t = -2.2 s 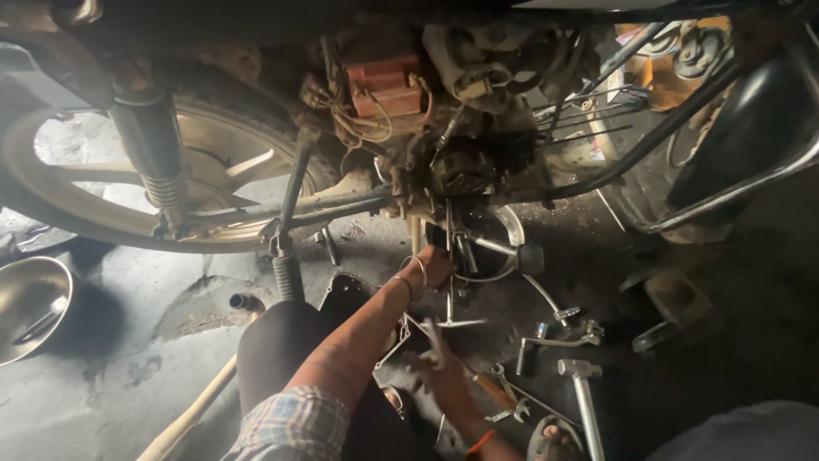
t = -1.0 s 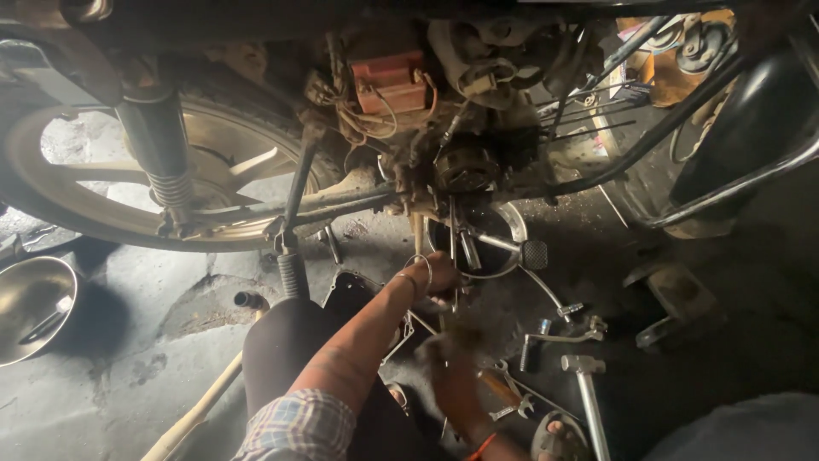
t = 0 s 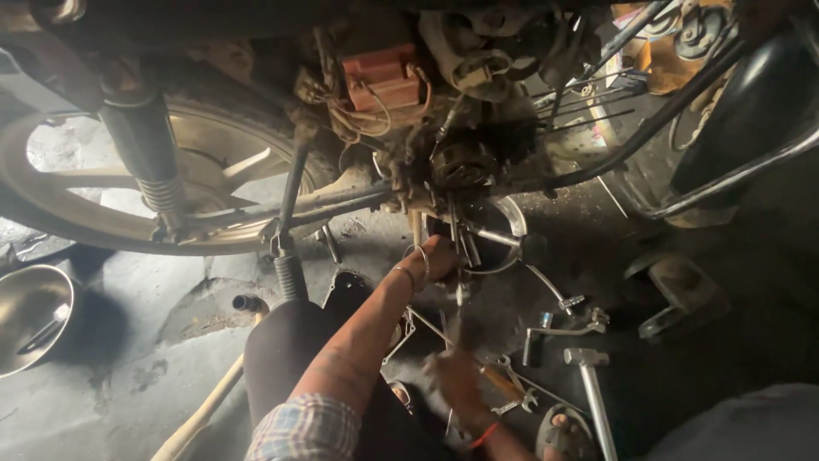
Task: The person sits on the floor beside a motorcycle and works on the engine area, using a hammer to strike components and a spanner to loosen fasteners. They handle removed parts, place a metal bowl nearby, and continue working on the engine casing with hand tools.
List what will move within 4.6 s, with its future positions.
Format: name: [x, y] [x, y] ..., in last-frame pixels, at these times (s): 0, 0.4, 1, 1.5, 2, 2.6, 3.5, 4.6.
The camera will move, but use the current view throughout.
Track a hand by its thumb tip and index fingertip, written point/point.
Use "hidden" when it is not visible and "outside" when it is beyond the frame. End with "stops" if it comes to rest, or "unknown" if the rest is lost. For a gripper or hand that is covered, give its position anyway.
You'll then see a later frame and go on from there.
left hand: [450, 268]/[456, 265] [441, 264]/[440, 260] [439, 264]/[440, 261] [456, 267]/[456, 279] [461, 271]/[458, 280] [461, 268]/[456, 278] [453, 281]/[447, 291] [450, 272]/[445, 277]
right hand: [422, 360]/[431, 330] [429, 356]/[437, 330] [436, 327]/[432, 325] [431, 338]/[445, 313] [401, 354]/[417, 305] [444, 333]/[480, 298] [419, 343]/[424, 330] [446, 337]/[450, 338]

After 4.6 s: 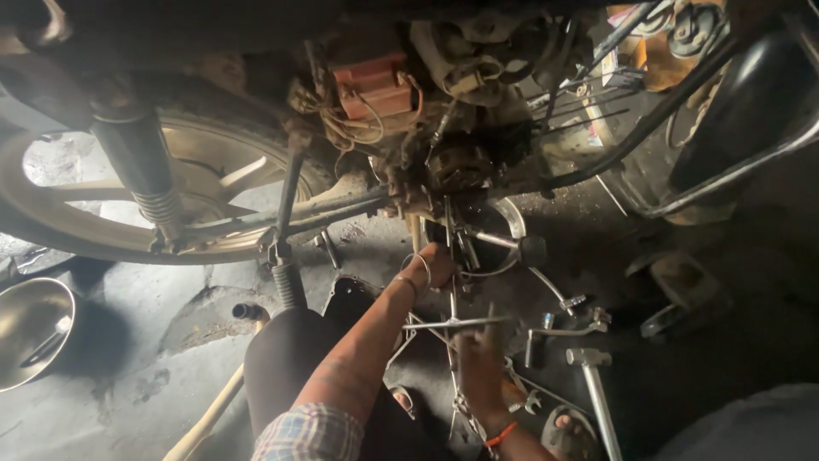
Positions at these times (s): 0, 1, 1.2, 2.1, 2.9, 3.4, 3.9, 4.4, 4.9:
steel T-handle socket wrench: [452, 271] [447, 300] [448, 304] [461, 318] [508, 277] [495, 273] [496, 266] [483, 270] [489, 269]
left hand: [449, 277]/[445, 282] [441, 310]/[443, 302] [456, 309]/[458, 307] [367, 277]/[374, 278] [490, 270]/[488, 263] [496, 242]/[495, 223] [489, 236]/[483, 209] [481, 244]/[476, 217] [485, 245]/[482, 213]
right hand: [446, 342]/[450, 344] [468, 353]/[471, 335] [477, 353]/[473, 335] [509, 322]/[512, 331] [543, 317]/[526, 325] [513, 300]/[501, 301] [508, 296]/[496, 293] [497, 300]/[486, 296] [501, 299]/[488, 296]

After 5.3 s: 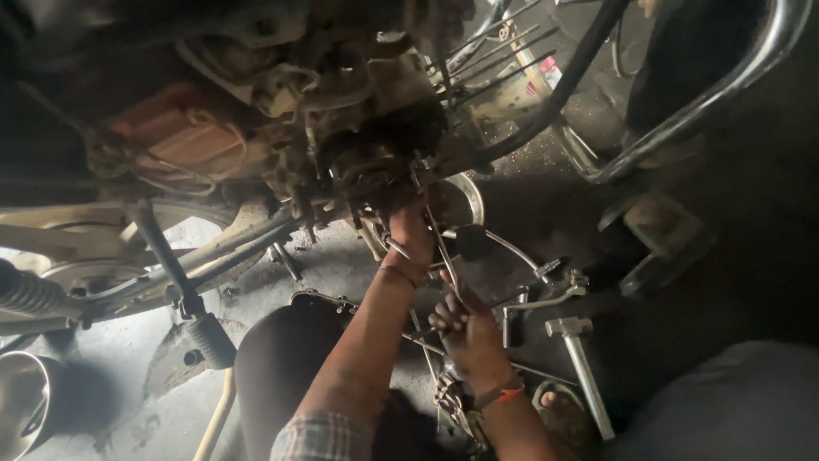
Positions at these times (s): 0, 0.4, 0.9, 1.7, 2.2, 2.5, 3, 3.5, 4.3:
steel T-handle socket wrench: [442, 250] [447, 249] [444, 254] [449, 242] [460, 242] [460, 234] [460, 246] [461, 256] [458, 250]
left hand: [426, 194]/[430, 186] [452, 243]/[451, 208] [543, 314]/[525, 297] [479, 272]/[481, 280] [477, 266]/[475, 279] [461, 268]/[464, 262] [479, 266]/[474, 255] [479, 260]/[479, 252] [477, 254]/[474, 255]
right hand: [462, 283]/[444, 277] [460, 284]/[457, 291] [467, 305]/[461, 298] [460, 306]/[483, 263] [455, 342]/[474, 319] [451, 348]/[448, 337] [464, 330]/[461, 337] [454, 363]/[477, 329] [421, 376]/[430, 371]

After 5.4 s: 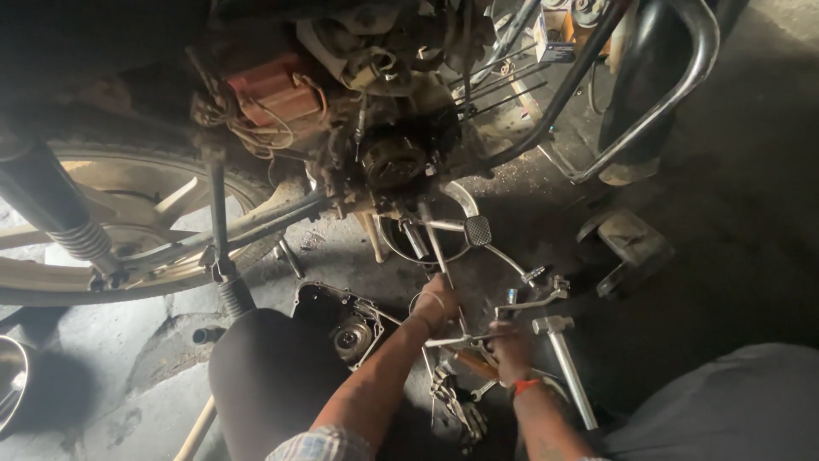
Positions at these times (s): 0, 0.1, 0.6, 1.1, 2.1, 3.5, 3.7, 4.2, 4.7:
steel T-handle socket wrench: [448, 282] [442, 291] [450, 319] [451, 329] [455, 348] [458, 350] [464, 341] [451, 346] [434, 352]
small dark metal engine bracket: hidden hidden hidden hidden [431, 193] [442, 189] [465, 177] [346, 308] [311, 335]
left hand: [459, 303]/[450, 293] [451, 310]/[450, 312] [439, 361]/[437, 344] [430, 379]/[428, 366] [433, 377]/[434, 370] [427, 394]/[428, 390] [423, 402]/[424, 399] [418, 393]/[418, 394] [428, 371]/[427, 377]
right hand: [488, 333]/[489, 331] [506, 308]/[507, 308] [467, 267]/[465, 269] [390, 310]/[392, 307] [429, 187]/[427, 190] [451, 167]/[466, 165] [486, 168]/[496, 182] [349, 308]/[363, 306] [405, 276]/[406, 272]

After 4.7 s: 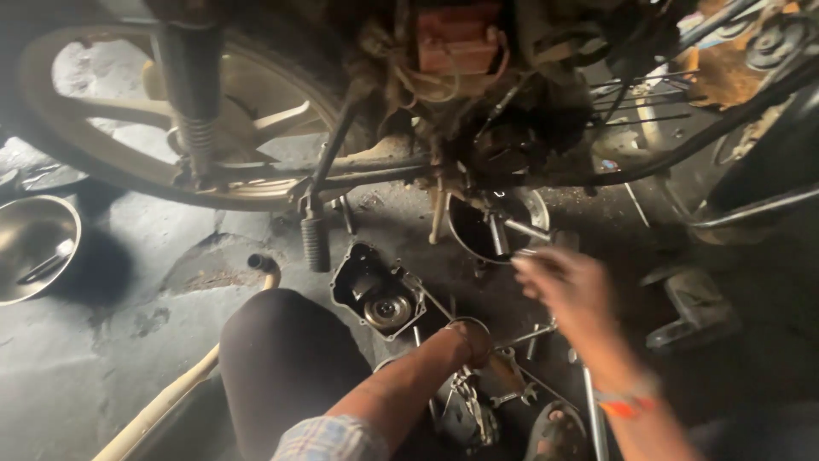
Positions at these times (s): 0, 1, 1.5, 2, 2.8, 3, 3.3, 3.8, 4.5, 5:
steel T-handle socket wrench: [502, 343] [531, 263] [516, 262] [531, 262] [523, 262] [521, 262] [550, 293] [572, 282] [563, 284] [559, 284]
left hand: [494, 359]/[487, 364] [547, 271]/[544, 274] [533, 271]/[526, 274] [546, 265]/[540, 264] [539, 275]/[530, 265] [537, 259]/[527, 255] [507, 189]/[501, 190] [489, 169]/[494, 165] stops
right hand: [524, 263]/[519, 260] [543, 360]/[539, 370] [525, 357]/[524, 340] [539, 341]/[538, 325] [515, 316]/[510, 315] [515, 318]/[513, 317] [538, 340]/[526, 352] [552, 343]/[555, 330] [547, 353]/[546, 332] [542, 349]/[540, 335]

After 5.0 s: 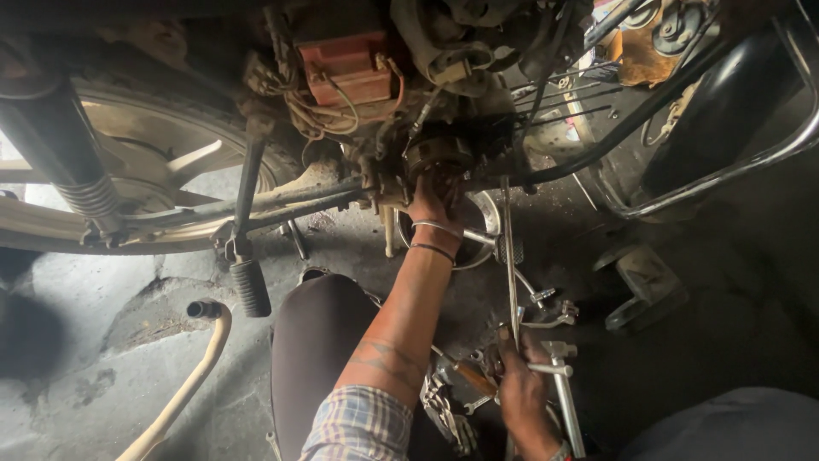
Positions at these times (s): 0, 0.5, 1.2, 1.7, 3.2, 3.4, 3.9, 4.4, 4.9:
steel T-handle socket wrench: [512, 279] [494, 279] [474, 264] [476, 266] [497, 263] [495, 270] [479, 270] stops
left hand: [420, 174]/[435, 169] [424, 168]/[439, 174] [444, 192]/[444, 181] [493, 295]/[507, 314] [527, 269]/[520, 299] [505, 259]/[507, 272] [486, 251]/[487, 248] [502, 273]/[498, 277] [513, 303]/[518, 325]
right hand: [502, 347]/[500, 332] [491, 346]/[488, 334] [484, 318]/[470, 331] [489, 317]/[522, 274] [532, 363]/[514, 372] [500, 342]/[509, 315] [492, 344]/[493, 330] [497, 342]/[510, 310] [723, 321]/[587, 292]

